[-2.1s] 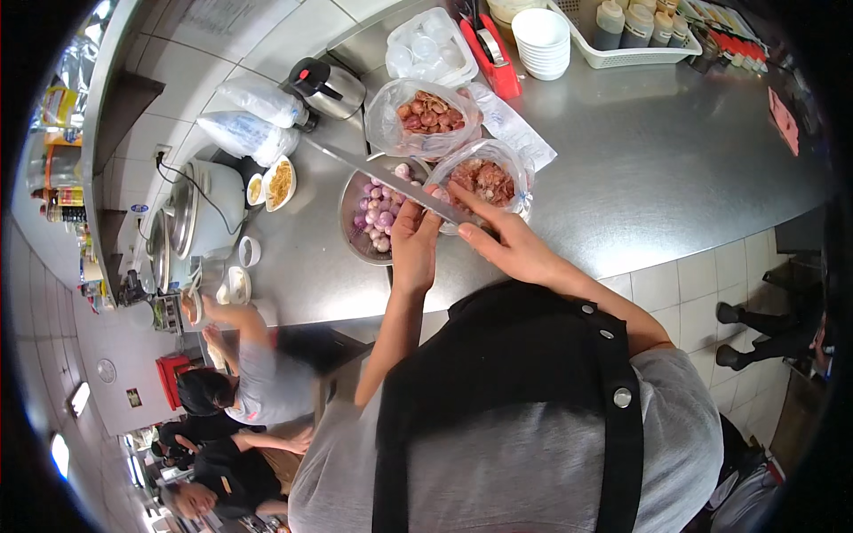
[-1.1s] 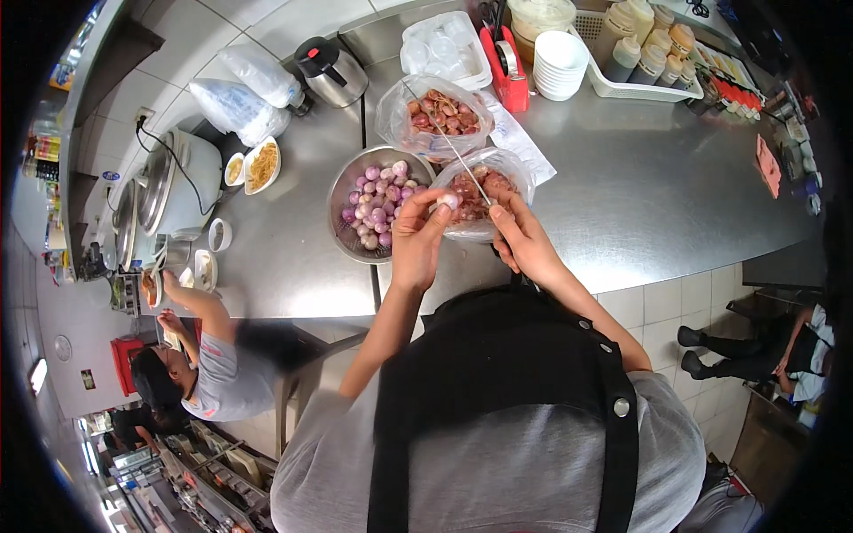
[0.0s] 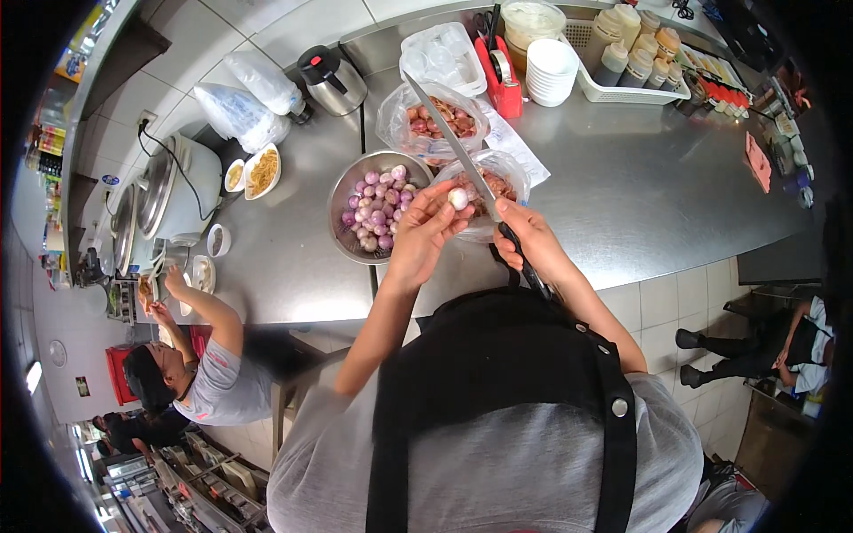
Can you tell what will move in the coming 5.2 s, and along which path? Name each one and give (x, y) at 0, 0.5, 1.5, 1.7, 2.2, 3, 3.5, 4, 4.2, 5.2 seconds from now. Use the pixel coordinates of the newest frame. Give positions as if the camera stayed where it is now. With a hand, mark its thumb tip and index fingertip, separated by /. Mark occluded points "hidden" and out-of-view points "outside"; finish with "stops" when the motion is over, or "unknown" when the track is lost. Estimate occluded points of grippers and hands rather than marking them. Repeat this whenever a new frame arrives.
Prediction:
long kitchen knife with black handle: (473, 175) (439, 187) (479, 170) (458, 194) (426, 191) (432, 185) (470, 168) (446, 186) (475, 163) (510, 157)
small purple shallot: (457, 199) (452, 197) (442, 202) (441, 202) (438, 215) (441, 205) (450, 197) (452, 203) (399, 186) hidden
left hand: (450, 202)/(454, 182) (451, 201)/(448, 179) (433, 202)/(443, 179) (440, 205)/(444, 181) (437, 206)/(447, 195) (448, 203)/(451, 188) (439, 197)/(449, 182) (456, 207)/(454, 193) (406, 195)/(399, 179) (463, 126)/(471, 113)
right hand: (500, 196)/(497, 221) (476, 228)/(475, 192) (504, 197)/(487, 201) (484, 225)/(470, 200) (469, 235)/(460, 196) (473, 232)/(464, 197) (497, 200)/(479, 196) (480, 220)/(466, 195) (500, 199)/(487, 181) (528, 190)/(517, 176)

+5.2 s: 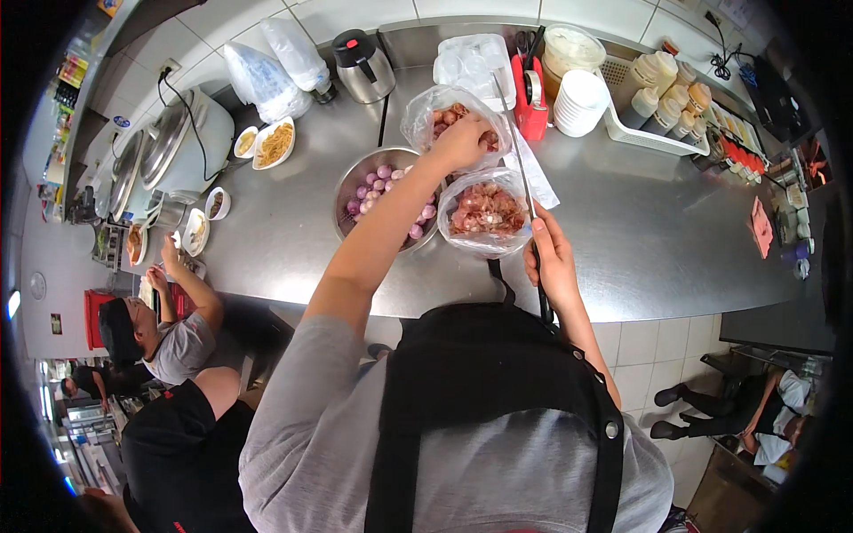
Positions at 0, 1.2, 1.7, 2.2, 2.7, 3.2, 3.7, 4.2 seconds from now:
long kitchen knife with black handle: (525, 180) (465, 211) (450, 204) (470, 199) (483, 193) (495, 179) (493, 178) (459, 191)
small purple shallot: hidden (455, 220) (451, 221) (464, 221) (475, 215) (487, 209) (468, 201) (461, 214)
left hand: (483, 139)/(493, 128) (453, 213)/(458, 196) (456, 214)/(462, 209) (470, 216)/(468, 205) (468, 209)/(476, 195) (477, 207)/(487, 190) (461, 205)/(466, 183) (472, 213)/(476, 192)
right hand: (537, 216)/(528, 200) (489, 248)/(485, 210) (481, 255)/(473, 218) (492, 234)/(478, 208) (507, 225)/(486, 209) (518, 212)/(499, 219) (516, 211)/(504, 198) (484, 238)/(487, 202)

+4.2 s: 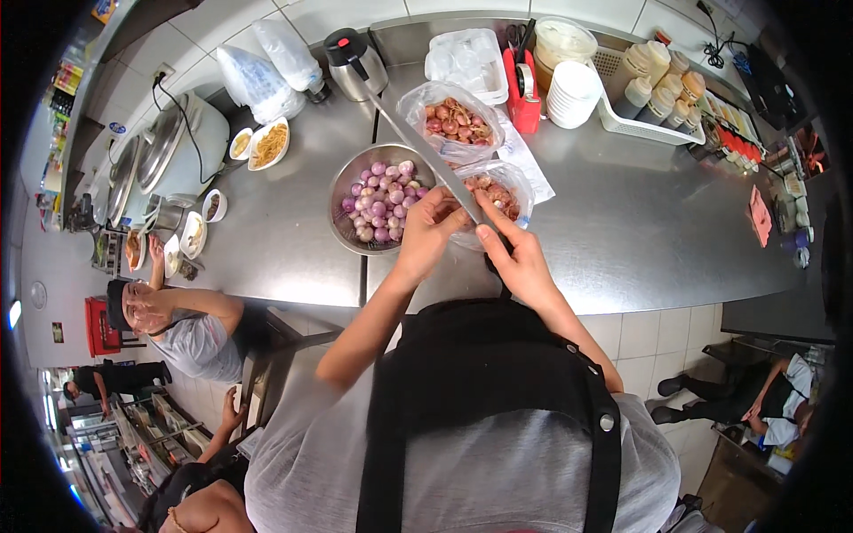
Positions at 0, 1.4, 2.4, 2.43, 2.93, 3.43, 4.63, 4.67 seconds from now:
long kitchen knife with black handle: (453, 184) (480, 184) (492, 183) (489, 182) (521, 190) (535, 185) (564, 211) (564, 211)
left hand: (467, 206)/(470, 184) (453, 202)/(459, 185) (459, 205)/(455, 184) (461, 205)/(457, 184) (479, 211)/(471, 195) (465, 197)/(462, 184) (462, 215)/(459, 198) (461, 215)/(458, 198)
right hand: (479, 230)/(482, 194) (496, 217)/(487, 203) (515, 205)/(504, 202) (514, 204)/(504, 199) (529, 201)/(540, 169) (549, 255)/(570, 225) (500, 202)/(502, 187) (512, 200)/(516, 186)

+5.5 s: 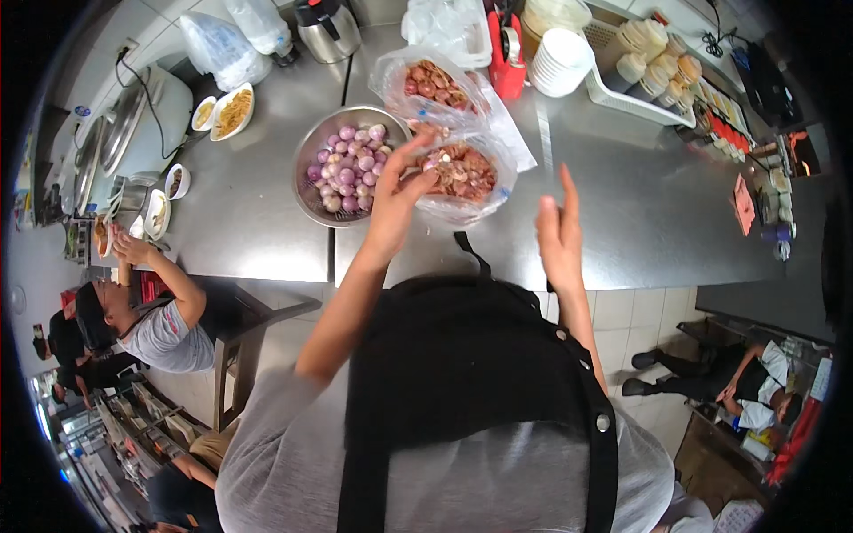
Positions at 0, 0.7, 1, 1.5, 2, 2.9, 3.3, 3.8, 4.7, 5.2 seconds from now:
long kitchen knife with black handle: (550, 173) (470, 157) (461, 157) (457, 163) (454, 159) (472, 139) (462, 136) (478, 134) (464, 141) (426, 148)
small purple shallot: (429, 163) (436, 160) (441, 162) (445, 164) (445, 164) (456, 158) (452, 160) (445, 162) (438, 158) (435, 169)
left hand: (436, 171)/(431, 140) (434, 161)/(435, 144) (444, 163)/(444, 145) (445, 161)/(447, 147) (447, 165)/(449, 152) (451, 158)/(460, 144) (458, 163)/(458, 144) (442, 160)/(451, 143) (434, 162)/(434, 142) (433, 163)/(442, 147)
right hand: (541, 197)/(562, 171) (482, 180)/(470, 184) (478, 178)/(485, 153) (474, 184)/(472, 159) (470, 190)/(462, 163) (491, 170)/(473, 184) (483, 176)/(462, 166) (494, 167)/(481, 188) (482, 177)/(470, 162) (457, 197)/(463, 155)

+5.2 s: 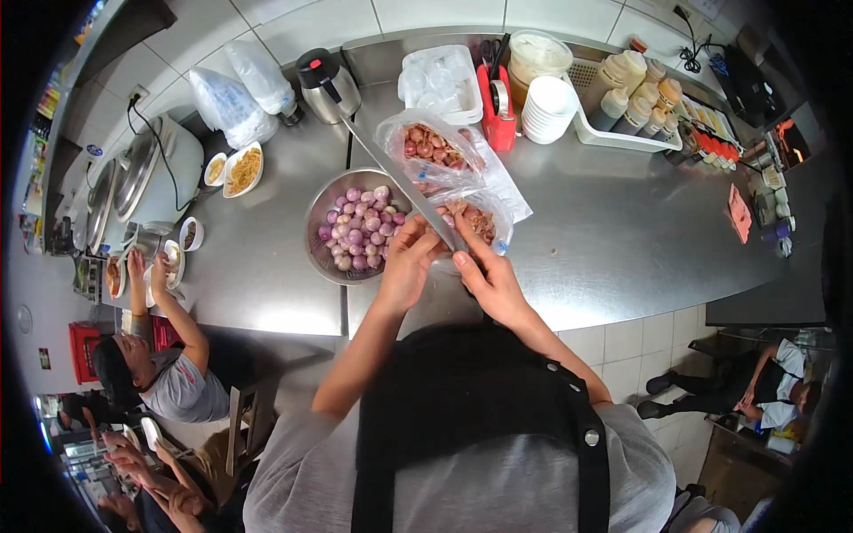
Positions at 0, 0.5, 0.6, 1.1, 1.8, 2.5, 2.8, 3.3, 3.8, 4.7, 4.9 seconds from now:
long kitchen knife with black handle: (426, 211) (463, 204) (461, 205) (459, 206) (474, 207) (434, 210) (428, 211) (463, 201) (427, 210) stops
right hand: (457, 255)/(461, 214) (490, 227)/(487, 269) (486, 231)/(480, 268) (484, 231)/(474, 257) (494, 228)/(492, 269) (465, 247)/(463, 213) (457, 253)/(462, 211) (482, 234)/(467, 232) (458, 250)/(453, 223) (455, 256)/(456, 219) (455, 256)/(454, 222)

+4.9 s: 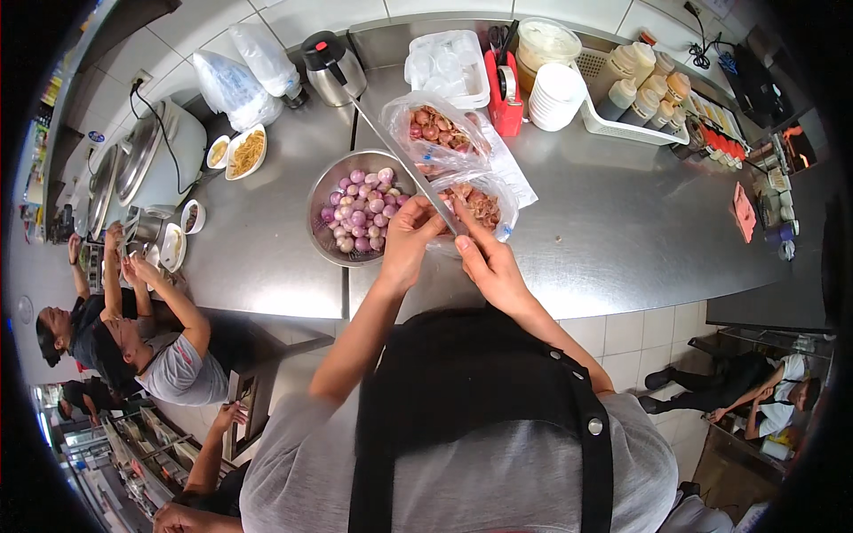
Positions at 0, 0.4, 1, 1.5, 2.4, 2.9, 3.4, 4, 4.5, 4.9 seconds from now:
long kitchen knife with black handle: (429, 195) (476, 183) (425, 196) (469, 186) (423, 192) (468, 186) (438, 199) (439, 196) (443, 198) (423, 202)
right hand: (459, 239)/(458, 205) (488, 216)/(476, 196) (454, 242)/(457, 207) (487, 217)/(467, 223) (453, 241)/(457, 207) (485, 218)/(472, 207) (466, 233)/(467, 202) (464, 231)/(457, 207) (466, 237)/(462, 213) (455, 244)/(456, 210)

